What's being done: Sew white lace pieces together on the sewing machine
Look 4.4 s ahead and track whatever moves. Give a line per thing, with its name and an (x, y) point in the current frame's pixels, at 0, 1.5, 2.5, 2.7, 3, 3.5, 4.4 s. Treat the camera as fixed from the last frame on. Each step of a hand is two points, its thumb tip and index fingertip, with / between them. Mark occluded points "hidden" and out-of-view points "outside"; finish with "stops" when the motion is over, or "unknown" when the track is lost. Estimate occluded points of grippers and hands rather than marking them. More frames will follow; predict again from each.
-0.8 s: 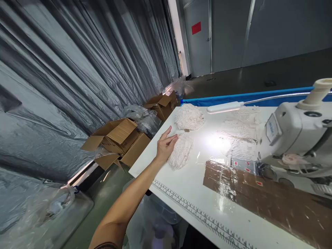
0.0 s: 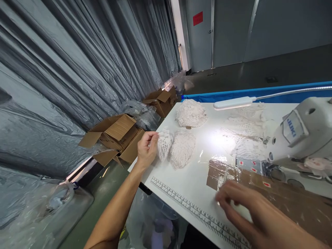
white lace piece: (165, 146) (231, 185) (266, 216) (247, 187) (243, 183) (233, 177) (235, 179)
left hand: (158, 137)/(159, 136) (195, 145)/(195, 132) (260, 191)/(259, 174) (241, 165)/(245, 152) (245, 161)/(244, 162) (225, 218)/(229, 217) (233, 231)/(229, 236)

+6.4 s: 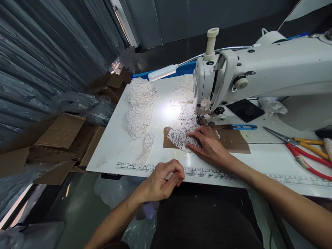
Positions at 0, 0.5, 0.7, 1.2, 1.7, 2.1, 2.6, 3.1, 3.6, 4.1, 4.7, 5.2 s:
white lace piece: (182, 136) (182, 137) (182, 137) (180, 134) (185, 130) (191, 134) (192, 135) (182, 131) (191, 136) (192, 138) (191, 137) (190, 135)
left hand: (183, 176)/(181, 184) (185, 183)/(184, 179) (186, 157)/(186, 158) (190, 169)/(188, 167) (193, 152)/(198, 140) (192, 145)/(196, 131) (194, 140)/(196, 130) (194, 136)/(199, 131) (194, 136)/(195, 136) (194, 136)/(197, 135) (194, 136)/(196, 136) (192, 134)/(192, 132)
right hand: (188, 145)/(188, 137) (189, 144)/(189, 137) (191, 142)/(189, 137) (194, 145)/(185, 140) (205, 141)/(204, 136) (204, 129)/(206, 129) (200, 131)/(203, 128) (200, 137)/(198, 138) (206, 132)/(199, 128) (204, 133)/(195, 128) (209, 137)/(198, 133) (205, 140)/(195, 136)

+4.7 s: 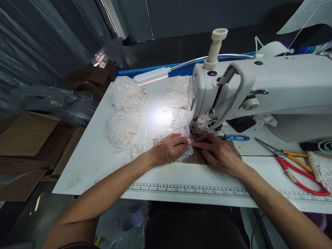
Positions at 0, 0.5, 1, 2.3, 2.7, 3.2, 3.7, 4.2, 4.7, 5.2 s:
white lace piece: (184, 149) (183, 147) (183, 145) (181, 140) (181, 130) (181, 128) (182, 125) (181, 124) stops
left hand: (188, 149)/(190, 149) (186, 146)/(186, 144) (186, 147)/(187, 141) (187, 143)/(190, 137) (186, 143)/(191, 136) (186, 143)/(191, 136) (186, 141)/(189, 138) (186, 141)/(190, 135) (188, 137)/(189, 129) (188, 140)/(190, 139)
right hand: (203, 150)/(191, 145) (199, 153)/(188, 148) (200, 152)/(189, 148) (199, 150)/(189, 145) (199, 151)/(188, 145) (198, 150)/(189, 145) (198, 151)/(189, 145) (198, 146)/(189, 140) (203, 142)/(195, 136) (208, 139)/(203, 136)

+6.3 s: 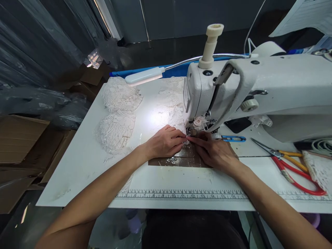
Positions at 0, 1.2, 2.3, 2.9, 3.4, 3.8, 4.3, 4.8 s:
white lace piece: (178, 125) (175, 124) (173, 119) (172, 137) (180, 127) (179, 127) stops
blue thread snips: (232, 139) (216, 148) hidden hidden (227, 138) stops
left hand: (183, 144)/(187, 143) (185, 143)/(189, 141) (184, 135)/(183, 124) (182, 136)/(182, 132) (185, 141)/(186, 141) (184, 137)/(185, 138) (186, 140)/(185, 141) (184, 145)/(186, 144)
right hand: (197, 146)/(188, 138) (216, 153)/(215, 152) (190, 136)/(192, 136) (211, 151)/(209, 148) (199, 141)/(192, 138) (202, 138)/(195, 137) (198, 144)/(189, 138) (198, 145)/(188, 138)

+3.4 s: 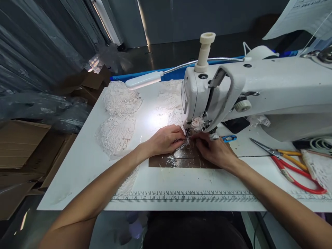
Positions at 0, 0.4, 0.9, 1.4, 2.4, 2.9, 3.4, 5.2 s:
white lace piece: (179, 129) (179, 128) (178, 125) (177, 127) (174, 122) (173, 120) (173, 117) (162, 115)
white lace piece: (127, 180) (127, 180) (127, 180) (127, 180) (127, 180) (127, 180) (127, 180) (141, 157)
blue thread snips: (227, 138) (227, 138) (227, 138) (227, 138) (227, 138) (227, 138) (221, 134) (225, 142)
left hand: (185, 142)/(186, 142) (184, 138)/(185, 139) (186, 141)/(185, 142) (184, 146)/(186, 145) (183, 148)/(185, 144) (184, 147)/(184, 139) (183, 144)/(182, 138) (146, 167)/(146, 168)
right hand: (198, 141)/(192, 139) (201, 139)/(195, 138) (197, 145)/(189, 139) (198, 145)/(188, 139) (195, 148)/(186, 143) (195, 147)/(187, 140) (205, 135)/(205, 141) unknown

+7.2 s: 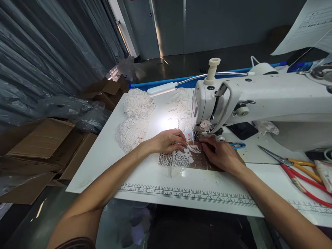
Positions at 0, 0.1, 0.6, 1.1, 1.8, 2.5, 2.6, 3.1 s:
white lace piece: (178, 158) (179, 157) (179, 159) (175, 158) (183, 143) (184, 148) stops
left hand: (183, 149)/(187, 148) (185, 150)/(188, 148) (188, 150)/(188, 147) (186, 139)/(182, 145) (185, 154)/(185, 155) (188, 162)/(189, 160) (186, 165)/(188, 160) (194, 164)/(191, 162)
right hand: (203, 145)/(200, 142) (204, 145)/(200, 142) (188, 153)/(184, 155) (184, 159)/(186, 160) (203, 148)/(195, 146) (206, 153)/(194, 146) (203, 155)/(192, 146) (200, 154)/(193, 147)

